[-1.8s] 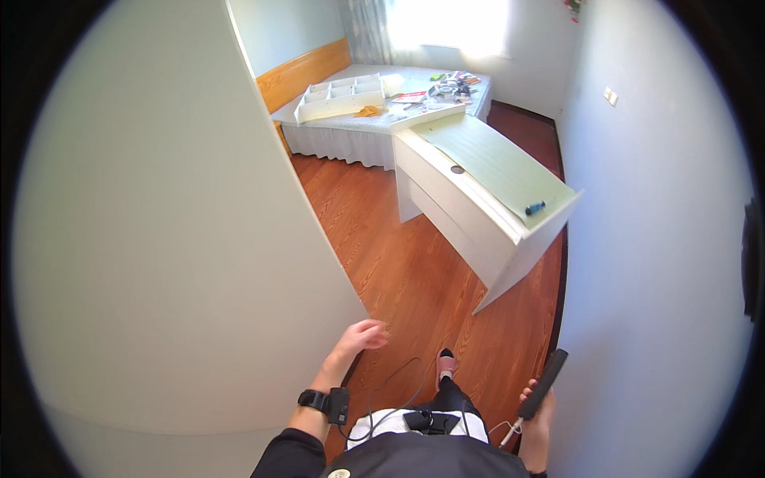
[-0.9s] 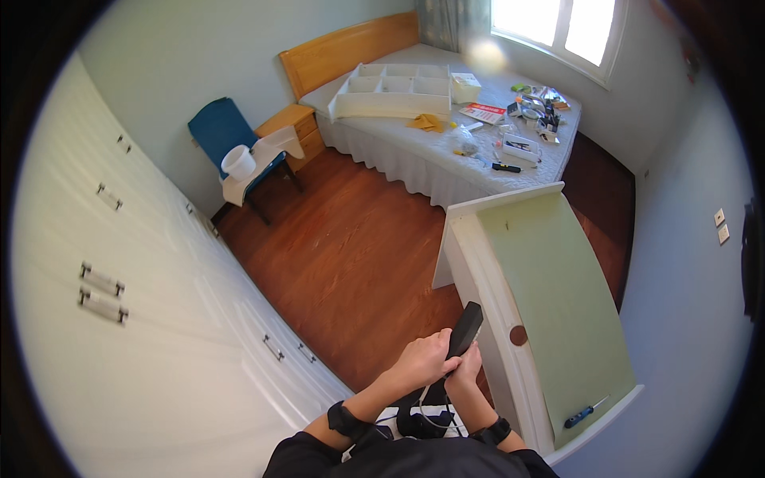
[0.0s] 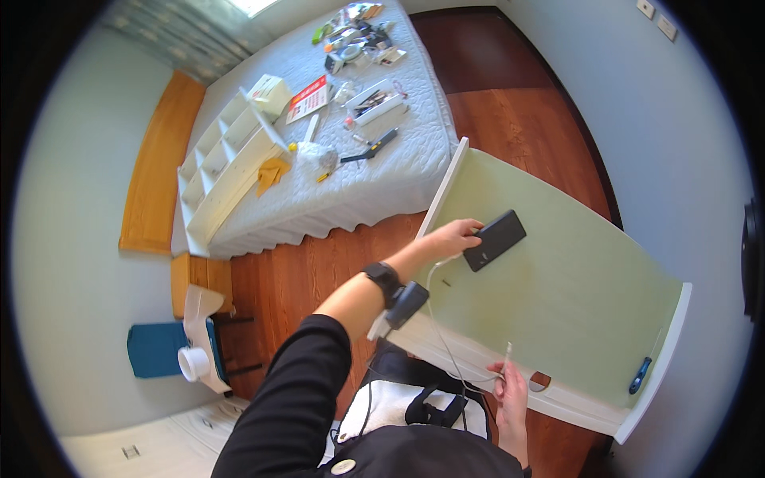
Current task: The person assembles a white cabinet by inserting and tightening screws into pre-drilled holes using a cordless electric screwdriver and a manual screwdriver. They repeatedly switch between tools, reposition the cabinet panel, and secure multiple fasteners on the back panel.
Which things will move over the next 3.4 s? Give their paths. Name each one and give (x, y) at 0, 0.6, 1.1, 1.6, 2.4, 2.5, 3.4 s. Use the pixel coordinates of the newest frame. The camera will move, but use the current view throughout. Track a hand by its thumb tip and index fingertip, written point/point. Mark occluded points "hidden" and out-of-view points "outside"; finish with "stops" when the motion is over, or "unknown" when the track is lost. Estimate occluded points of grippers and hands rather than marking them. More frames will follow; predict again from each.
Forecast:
white charging cable: (452, 356) (468, 361) (419, 371) (407, 287) (343, 452) (337, 457) (264, 320)
black electric screwdriver: (382, 141) (382, 141) (392, 153) (396, 203) (318, 398) (314, 408) (193, 176)
left hand: (479, 242)/(483, 230) (386, 158)/(381, 153) (387, 165)/(384, 156) (412, 188)/(409, 191) (348, 410)/(341, 399) (342, 423)/(335, 412) (193, 171)/(203, 171)
right hand: (511, 363)/(496, 366) (458, 472)/(450, 474) outside (407, 349)/(412, 346) (361, 453)/(365, 467) (356, 455)/(362, 470) (417, 339)/(423, 321)

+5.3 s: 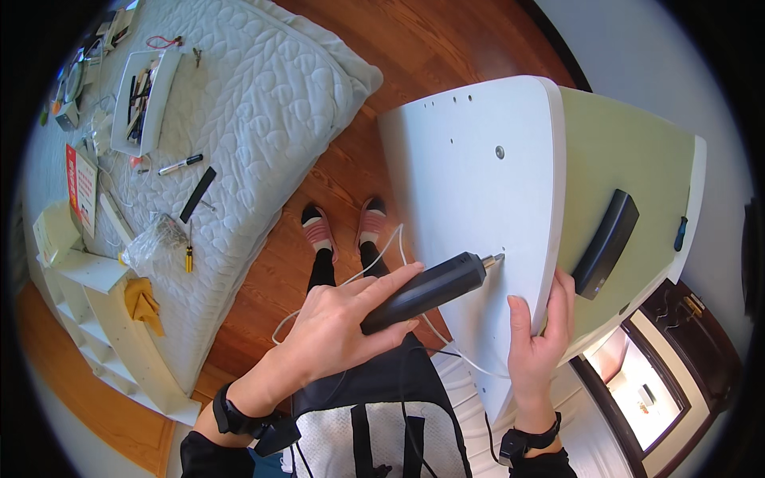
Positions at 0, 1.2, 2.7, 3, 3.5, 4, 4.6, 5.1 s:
white charging cable: (399, 229) (430, 199) (423, 198) (425, 203) (424, 198) (423, 198) (419, 198) (398, 206)
black electric screwdriver: (424, 293) (408, 282) (405, 296) (405, 294) (408, 292) (409, 291) (407, 291) (422, 280)
left hand: (402, 328)/(415, 264) (388, 315)/(398, 252) (382, 335)/(394, 261) (381, 334)/(395, 257) (386, 333)/(398, 256) (383, 331)/(397, 255) (373, 330)/(392, 260) (397, 317)/(400, 249)
right hand: (517, 296)/(535, 266) (506, 308)/(528, 273) (500, 324)/(520, 281) (500, 323)/(519, 279) (499, 320)/(522, 278) (499, 321)/(522, 278) (500, 320)/(523, 277) (510, 309)/(531, 278)

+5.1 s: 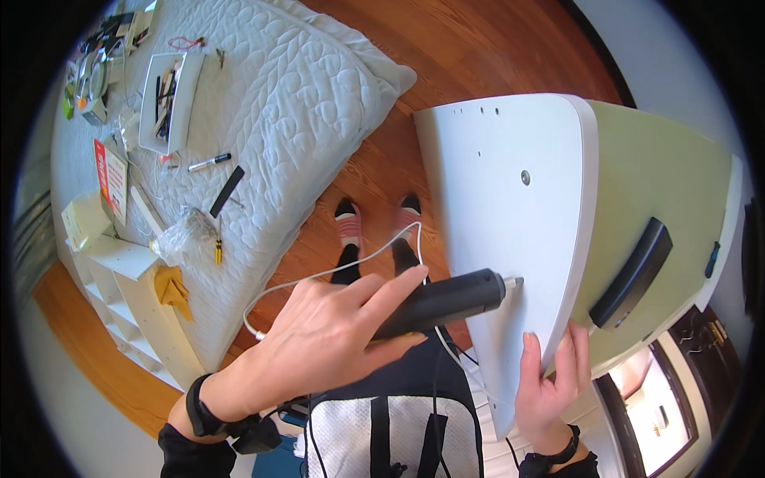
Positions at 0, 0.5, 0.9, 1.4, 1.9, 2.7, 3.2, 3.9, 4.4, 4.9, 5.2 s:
white charging cable: (417, 225) (364, 312) (254, 320) (242, 331) (241, 330) (245, 279) (250, 305) (258, 338) (252, 337) (263, 287) (267, 292)
black electric screwdriver: (436, 304) (301, 296) (208, 283) (213, 282) (212, 286) (213, 296) (212, 304) (207, 312) (208, 305) (194, 311) (195, 315)
clear plastic bag: (185, 237) (185, 237) (185, 237) (185, 237) (185, 237) (185, 237) (177, 228) (246, 172) (236, 171) (176, 232) (161, 255)
long silver screw: (235, 202) (235, 202) (235, 202) (248, 202) (195, 209) (173, 210) stops
small dark screw: hidden hidden (220, 60) (220, 60) (220, 60) (213, 82) stops
bunch of metal screws: hidden hidden (200, 229) (200, 229) (200, 229) (200, 229) (212, 213) (233, 187) (220, 190) (173, 250) (162, 265)
left hand: (408, 336)/(416, 271) (300, 332)/(284, 287) (209, 283)/(220, 296) (213, 289)/(226, 296) (212, 290)/(224, 299) (212, 299)/(223, 309) (212, 307)/(224, 316) (206, 307)/(217, 317) (203, 301)/(218, 305) (191, 307)/(201, 314) (192, 310)/(202, 313)
right hand: (525, 337)/(550, 309) (446, 313)/(459, 262) (245, 180)/(244, 165) (259, 206)/(268, 202) (216, 185)/(212, 177) (237, 88)/(239, 77) (195, 228)/(196, 224) (254, 178)/(279, 158) (244, 183)/(246, 190) (179, 241)/(177, 253) (164, 258)/(168, 268)

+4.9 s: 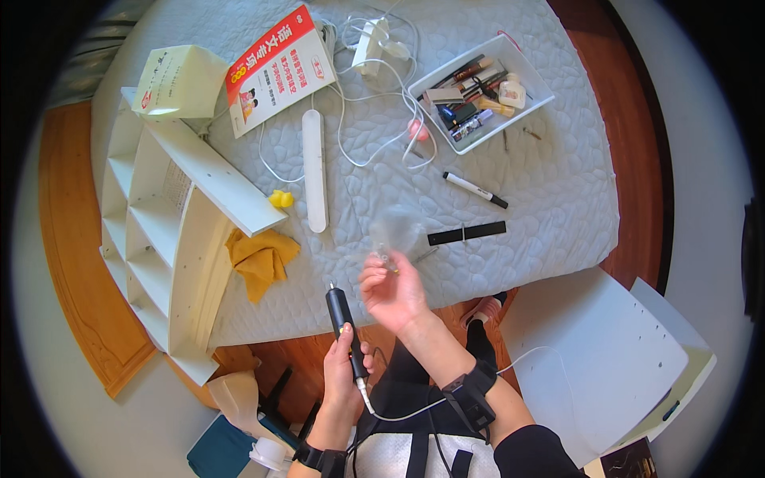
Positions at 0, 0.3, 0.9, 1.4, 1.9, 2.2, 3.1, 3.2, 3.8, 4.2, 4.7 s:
white charging cable: (514, 362) (503, 364) (472, 383) (467, 380) (469, 372) (461, 381) (577, 358) (590, 356) (606, 371) (616, 360) (609, 364)
black electric screwdriver: (347, 331) (340, 334) (344, 330) (342, 329) (347, 333) (382, 324) (543, 362) (573, 380) (593, 396) (596, 400) (589, 401)
clear plastic bag: (397, 237) (349, 245) (413, 263) (458, 228) (459, 220) stops
bunch of metal screws: (386, 257) (345, 259) (405, 229) (401, 218) (401, 218) (401, 218) (401, 218) (401, 218) hidden hidden hidden
silver screw: hidden hidden hidden hidden (431, 197) (448, 205) hidden hidden (618, 390) (619, 394) (615, 397)
left hand: (346, 326)/(355, 339) (338, 326)/(352, 336) (348, 323)/(353, 336) (345, 322)/(352, 335) (354, 328)/(358, 341) (394, 334)/(393, 331) (536, 386)/(534, 351) (565, 401)/(568, 367) (583, 414)/(591, 384) (588, 416)/(596, 389) (579, 416)/(592, 388)
right hand: (387, 247)/(380, 260) (355, 254)/(348, 267) (420, 305)/(428, 306) (504, 216)/(496, 208) (431, 200)/(439, 195) (447, 207)/(450, 205) (591, 348)/(585, 337) (611, 380)/(608, 369) (622, 394)/(620, 386) stops

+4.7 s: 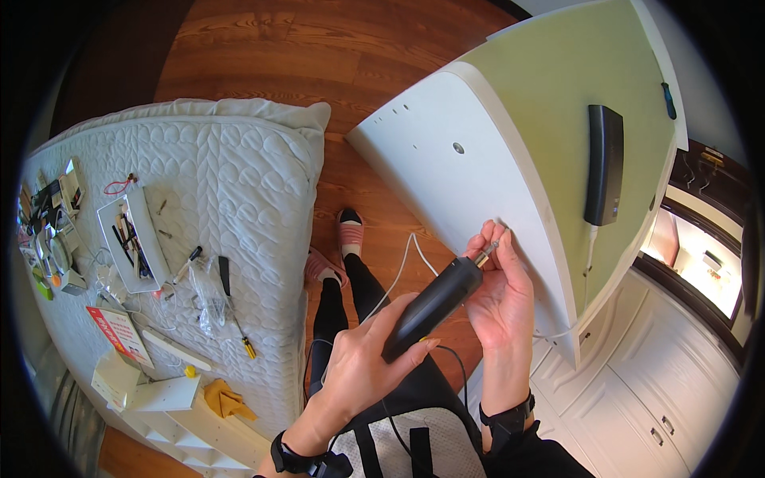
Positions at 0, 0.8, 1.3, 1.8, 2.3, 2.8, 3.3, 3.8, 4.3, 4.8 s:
white charging cable: (412, 235) (414, 233) (448, 291) (493, 296) (489, 282) (502, 322) (550, 240) (581, 157) (593, 140) (607, 133)
black electric screwdriver: (432, 310) (431, 312) (349, 322) (330, 89) (387, 47) (324, 151) (373, 87) outside outside (416, 16)
white cabinet with green top: (544, 165) (544, 165) (544, 165) (591, 126) (582, 124) (562, 90) (555, 27) outside outside (563, 26)
left hand: (428, 344)/(412, 294) (431, 348)/(411, 296) (379, 346)/(361, 336) (378, 100)/(361, 93) (420, 105)/(404, 91) (369, 186)/(351, 179) (423, 102)/(400, 100) outside (491, 5)/outside (482, 52)/(460, 52)
right hand: (508, 234)/(494, 228) (506, 235)/(492, 231) (464, 318)/(455, 309) (561, 331)/(556, 330) (525, 322)/(524, 305) (539, 312)/(534, 298) (580, 232)/(577, 215) (605, 179)/(592, 158) (613, 176)/(600, 157) (652, 198)/(645, 195)

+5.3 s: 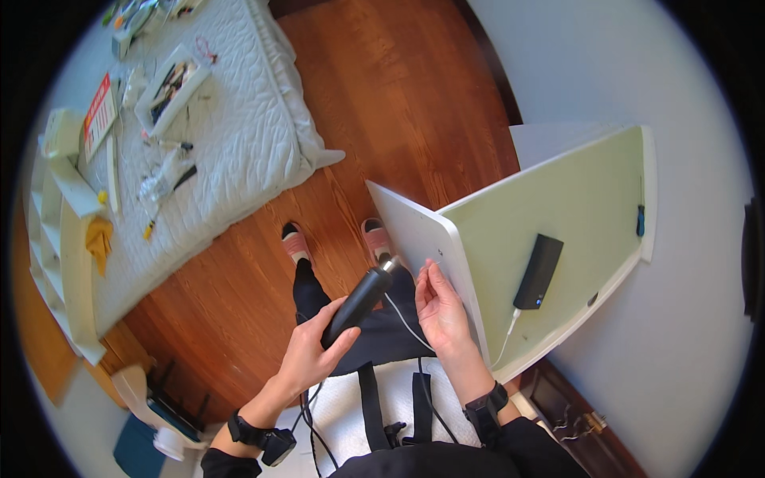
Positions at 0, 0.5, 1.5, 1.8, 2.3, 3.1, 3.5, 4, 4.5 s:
white charging cable: (412, 331) (370, 259) (382, 260) (384, 257) (385, 258) (385, 257) (387, 257) (393, 254) (387, 251)
black electric screwdriver: (356, 307) (368, 310) (398, 335) (398, 334) (401, 335) (401, 335) (401, 336) (412, 333) (398, 336)
silver screw: (427, 263) (432, 282) (461, 307) (459, 306) (460, 305) (460, 304) (461, 306) (463, 302) (456, 303)
left hand: (359, 332)/(348, 305) (368, 336)/(360, 298) (396, 355)/(391, 323) (397, 355)/(391, 323) (396, 357)/(389, 324) (398, 360)/(390, 324) (395, 359)/(389, 324) (403, 358)/(398, 323) (399, 360)/(384, 333)
right hand: (437, 268)/(430, 261) (436, 283)/(429, 278) (463, 307)/(457, 304) (463, 305)/(455, 303) (464, 304)/(455, 302) (461, 305)/(454, 303) (464, 305)/(455, 303) (464, 306)/(454, 299) (460, 307)/(452, 297)

